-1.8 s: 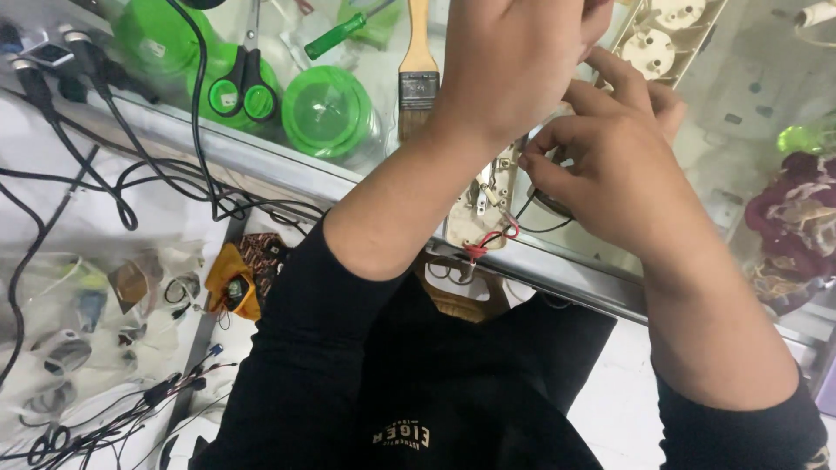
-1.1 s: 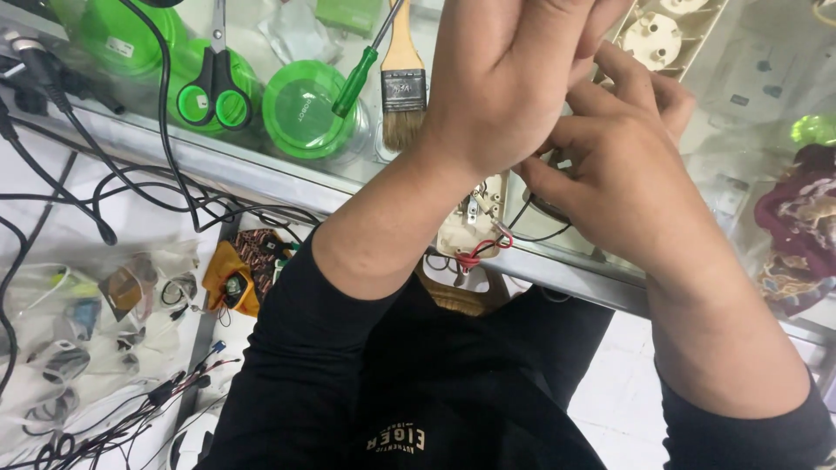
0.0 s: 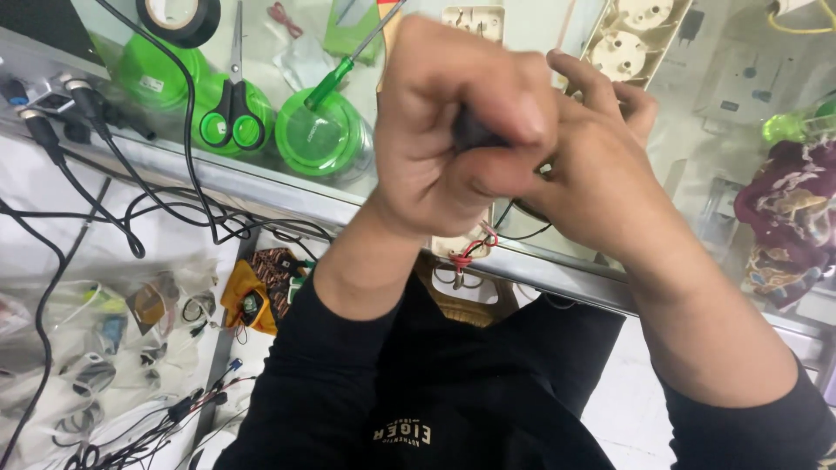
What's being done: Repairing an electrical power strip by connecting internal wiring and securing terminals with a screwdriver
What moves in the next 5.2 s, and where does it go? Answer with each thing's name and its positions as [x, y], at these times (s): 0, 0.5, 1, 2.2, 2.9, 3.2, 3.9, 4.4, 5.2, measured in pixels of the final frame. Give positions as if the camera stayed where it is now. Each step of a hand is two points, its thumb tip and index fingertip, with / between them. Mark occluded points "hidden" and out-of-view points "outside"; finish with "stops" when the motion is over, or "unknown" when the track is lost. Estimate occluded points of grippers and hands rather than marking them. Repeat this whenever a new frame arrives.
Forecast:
dark-handled screwdriver: [475, 131] [518, 144] [570, 160] [459, 97] [505, 93] [527, 91] hidden hidden [586, 133]
thin black wire: [507, 211] [539, 233] hidden [507, 208] [530, 232] [507, 209] [507, 207] [506, 215] [509, 204]
left hand: [520, 185]/[537, 137] [567, 162]/[586, 182] [650, 154]/[648, 172] [544, 49]/[546, 65] [574, 78]/[612, 89] outside/[569, 72] outside [683, 12]/[646, 107] outside/[609, 62]
right hand: [499, 171]/[508, 123] [528, 158]/[510, 145] [538, 154]/[553, 148] [504, 167]/[521, 186] [507, 164]/[527, 177] [503, 171]/[518, 183] [507, 171]/[522, 189] [512, 170]/[515, 157] [509, 169]/[524, 185]

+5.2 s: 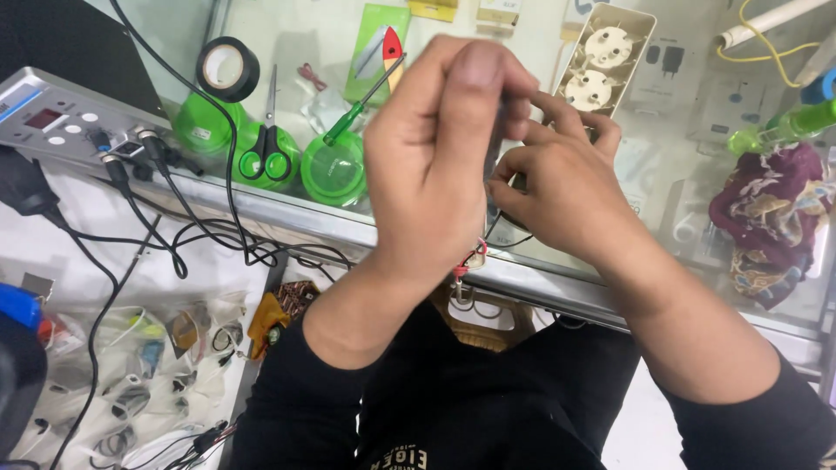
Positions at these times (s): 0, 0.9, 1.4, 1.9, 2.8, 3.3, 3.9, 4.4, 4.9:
dark-handled screwdriver: [496, 141] [490, 145] [486, 147] [494, 134] [496, 151] [495, 144] [494, 134] [399, 257] [413, 280]
cream power strip base with metal contacts: [475, 251] [475, 251] [475, 251] [475, 251] [475, 251] [475, 251] [475, 251] [475, 251] [421, 188]
thin black wire: [496, 219] [497, 220] [518, 243] [514, 244] [490, 218] [491, 220] [492, 222] [494, 222] [480, 224]
left hand: [473, 60]/[514, 95] [493, 123]/[494, 166] [532, 136]/[535, 129] [525, 148]/[575, 149] [528, 95]/[536, 152] [517, 143]/[554, 135] [521, 60]/[536, 131] [419, 259]/[418, 228] [443, 281]/[426, 249]
right hand: [494, 189]/[509, 202] [487, 190]/[485, 188] [500, 183]/[490, 175] [499, 160]/[502, 140] [516, 184]/[504, 204] [510, 160]/[505, 160] [503, 175]/[511, 186] [596, 203]/[576, 191] [489, 248]/[488, 245]

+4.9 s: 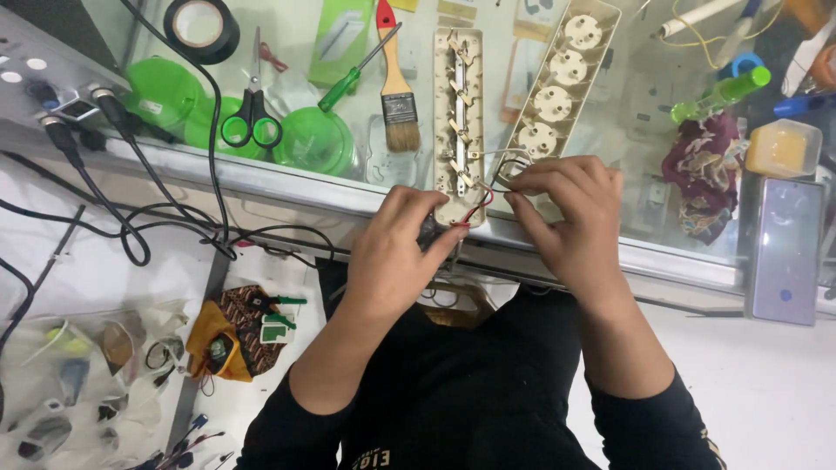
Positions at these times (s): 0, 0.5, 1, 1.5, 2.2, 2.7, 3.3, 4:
dark-handled screwdriver: [428, 232] [445, 240] [443, 214] [428, 195] [549, 45] [561, 16] [552, 25] [548, 26]
cream power strip base with metal contacts: [458, 127] [455, 124] [465, 113] [472, 117] [483, 133] stops
thin black wire: [503, 167] [498, 168] [492, 169] [497, 168] [554, 172] stops
left hand: [458, 231]/[441, 201] [471, 225]/[464, 213] [457, 193]/[458, 191] [451, 185]/[448, 181] outside outside/[585, 12] outside/[588, 4] outside/[583, 19]
right hand: [505, 193]/[506, 189] [504, 196]/[507, 195] [508, 189]/[504, 198] [520, 153]/[504, 138] [525, 104]/[510, 64] [510, 120]/[508, 116] [512, 118]/[515, 110] [510, 125]/[518, 117]

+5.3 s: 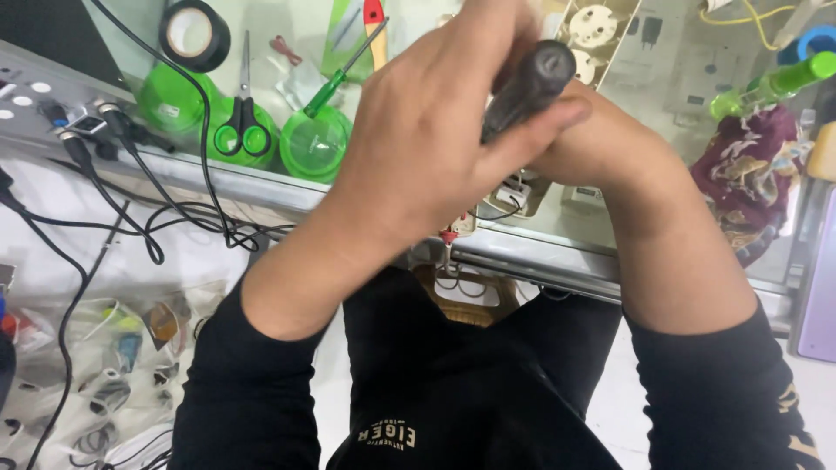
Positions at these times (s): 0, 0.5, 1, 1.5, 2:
dark-handled screwdriver: [525, 91] hidden hidden hidden [442, 90]
left hand: [572, 98]/[516, 30] [592, 85]/[513, 55] [573, 84]/[525, 41] [450, 87]/[482, 81] [463, 38]/[415, 33]
right hand: [492, 116]/[466, 97] [500, 139]/[497, 141] [493, 134]/[487, 139] [502, 139]/[492, 148] [508, 146]/[506, 149]

